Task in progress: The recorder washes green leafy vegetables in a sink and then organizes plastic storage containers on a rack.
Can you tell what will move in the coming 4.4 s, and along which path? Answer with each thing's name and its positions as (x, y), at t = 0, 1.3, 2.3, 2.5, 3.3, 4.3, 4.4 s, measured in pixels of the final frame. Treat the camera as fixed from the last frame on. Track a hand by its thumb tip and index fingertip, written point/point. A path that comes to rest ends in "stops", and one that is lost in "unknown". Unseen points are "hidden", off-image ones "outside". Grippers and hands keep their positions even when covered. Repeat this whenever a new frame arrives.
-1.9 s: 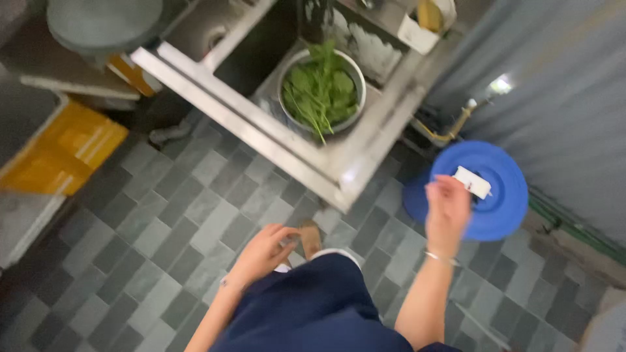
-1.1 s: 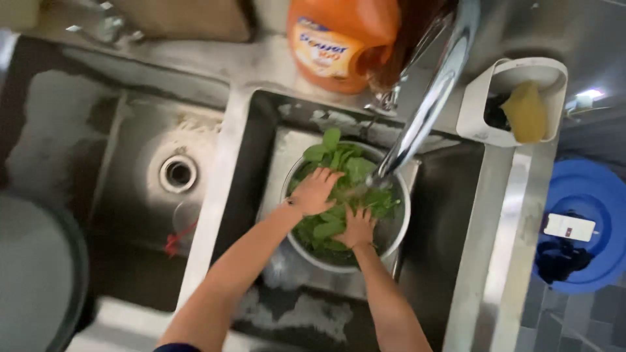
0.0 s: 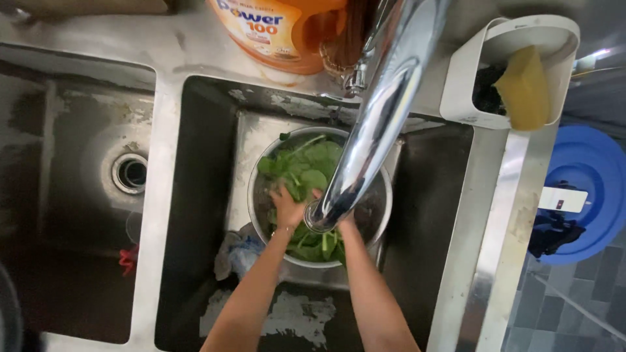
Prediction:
bunch of green leafy vegetables: (311, 191) (315, 195) (319, 179) (318, 176) (314, 195) (316, 185) (316, 189)
left hand: (316, 192)/(278, 180) (311, 221)/(309, 194) (284, 178)/(291, 180) (299, 193)/(266, 174) (273, 171)/(286, 176) (305, 213)/(301, 193) (288, 199)/(286, 185)
right hand: (322, 193)/(327, 192) (340, 201)/(338, 192) (332, 223)/(343, 204) (328, 197)/(358, 162) (356, 196)/(340, 195) (354, 155)/(366, 133) (339, 124)/(358, 95)

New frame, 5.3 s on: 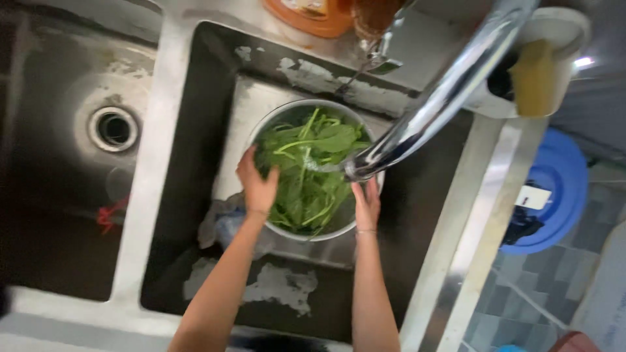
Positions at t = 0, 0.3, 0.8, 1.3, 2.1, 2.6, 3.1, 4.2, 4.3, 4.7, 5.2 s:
bunch of green leafy vegetables: (313, 166) (311, 165) (310, 156) (313, 173) (316, 178) (308, 172) (300, 179) (291, 188) (292, 187) (294, 190) (305, 186)
round metal bowl: (315, 170) (315, 170) (315, 170) (315, 170) (315, 170) (316, 172) (326, 175) (312, 187) (309, 185) (309, 189) (317, 190)
left hand: (276, 167)/(252, 147) (303, 147)/(272, 148) (310, 150)/(313, 148) (291, 185)/(269, 165) (310, 163)/(293, 173) (256, 177)/(250, 180) (261, 185)/(256, 190) (268, 198)/(265, 196) (269, 198)/(265, 198) (272, 202)/(269, 197) (292, 203)/(286, 204)
right hand: (353, 182)/(365, 169) (327, 157)/(327, 160) (322, 172)/(330, 166) (327, 209)/(355, 189) (329, 181)/(328, 187) (335, 164)/(363, 151) (332, 168)/(342, 151) (296, 158)/(293, 148) (296, 158)/(289, 150) (299, 162)/(289, 157) (304, 174)/(299, 168)

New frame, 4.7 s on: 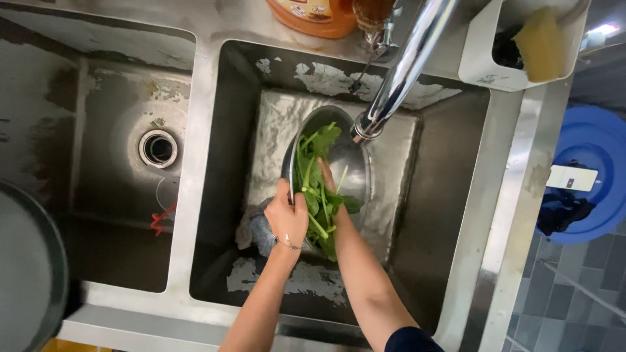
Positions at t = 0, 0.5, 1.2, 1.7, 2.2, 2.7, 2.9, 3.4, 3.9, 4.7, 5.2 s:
bunch of green leafy vegetables: (317, 186) (327, 181) (352, 188) (365, 187) (314, 174) (314, 174) (314, 174) (314, 174) (314, 164) (324, 170) (324, 170)
round metal bowl: (328, 176) (335, 175) (345, 176) (355, 172) (324, 173) (331, 168) (329, 167) (323, 169) (316, 165) (327, 167) (326, 182)
chrome faucet lever handle: (384, 54) (384, 54) (384, 54) (384, 54) (377, 56) (369, 59) (368, 62) (358, 67) stops
left hand: (296, 193)/(292, 189) (314, 191)/(308, 192) (344, 197)/(340, 192) (359, 200)/(357, 195) (268, 185)/(255, 174) (279, 177)/(265, 165) (272, 172)/(254, 162) (257, 165)/(258, 153) (267, 169)/(264, 158) (277, 180)/(272, 170) (262, 250)/(265, 240)
right hand: (320, 160)/(310, 156) (325, 170)/(321, 166) (348, 180)/(349, 176) (337, 167)/(343, 164) (337, 123)/(349, 121) (363, 85)/(375, 42) (349, 104)/(360, 54) (316, 139)/(317, 118) (284, 175)/(321, 140) (339, 187)/(358, 166) (340, 297)/(343, 268)

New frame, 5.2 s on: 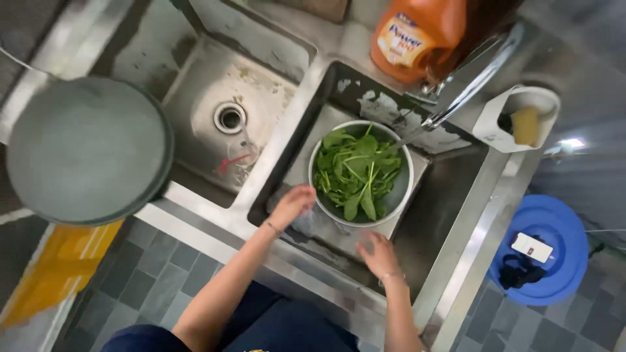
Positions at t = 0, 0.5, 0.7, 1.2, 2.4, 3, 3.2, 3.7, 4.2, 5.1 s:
left hand: (311, 198)/(313, 193) (227, 215)/(236, 206) (177, 230)/(187, 219) (220, 256)/(225, 241) (289, 264)/(289, 244) (286, 263)/(291, 239) (287, 270)/(294, 243) (288, 269)/(295, 243) (286, 272)/(293, 245) (285, 276)/(291, 250)
right hand: (358, 245)/(364, 229) (328, 280)/(334, 273) (319, 270)/(325, 261) (338, 283)/(347, 273) (350, 283)/(347, 277) stops

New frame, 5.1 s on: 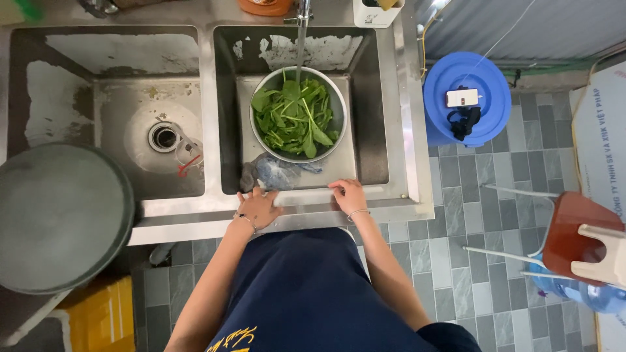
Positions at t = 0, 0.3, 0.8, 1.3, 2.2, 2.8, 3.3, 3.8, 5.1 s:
left hand: (282, 210)/(276, 191) (282, 209)/(276, 190) (279, 202)/(273, 186) (281, 193)/(267, 160) (279, 195)/(266, 161) (279, 194)/(265, 159) (278, 194)/(262, 160) (277, 193)/(263, 159) (276, 192)/(258, 160)
right hand: (336, 188)/(331, 187) (335, 190)/(331, 187) (331, 190)/(328, 185) (330, 187)/(326, 181) (328, 186)/(324, 179) (329, 187)/(330, 155) (328, 188)/(342, 150) (328, 188)/(342, 150) (329, 188)/(327, 158)

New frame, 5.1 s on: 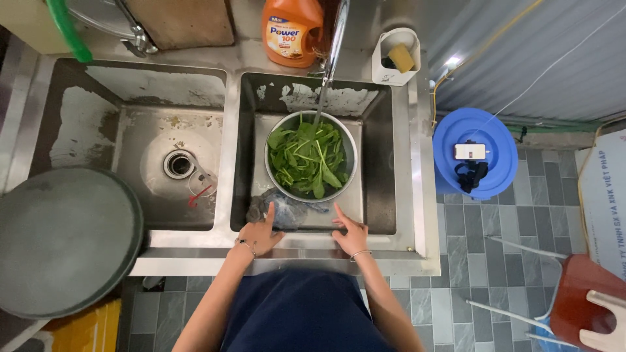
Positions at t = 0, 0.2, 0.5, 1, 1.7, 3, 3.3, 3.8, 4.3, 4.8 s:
bunch of green leafy vegetables: (306, 156) (306, 156) (306, 156) (306, 156) (306, 156) (314, 149) (306, 149) (309, 144) (306, 164) (308, 151)
left hand: (282, 235)/(268, 201) (282, 235)/(267, 201) (282, 235)/(266, 202) (282, 234)/(266, 201) (280, 232)/(274, 209) (303, 151)/(286, 136) (303, 166)/(299, 151) (302, 161)/(296, 129) (305, 156)/(295, 150) (307, 154)/(293, 157)
right hand: (335, 235)/(335, 205) (335, 235)/(337, 204) (334, 234)/(328, 217) (334, 234)/(328, 216) (335, 231)/(328, 215) (344, 158)/(337, 162) (309, 156)/(333, 148) (329, 166)/(334, 155) (315, 163)/(316, 155) (320, 154)/(310, 162)

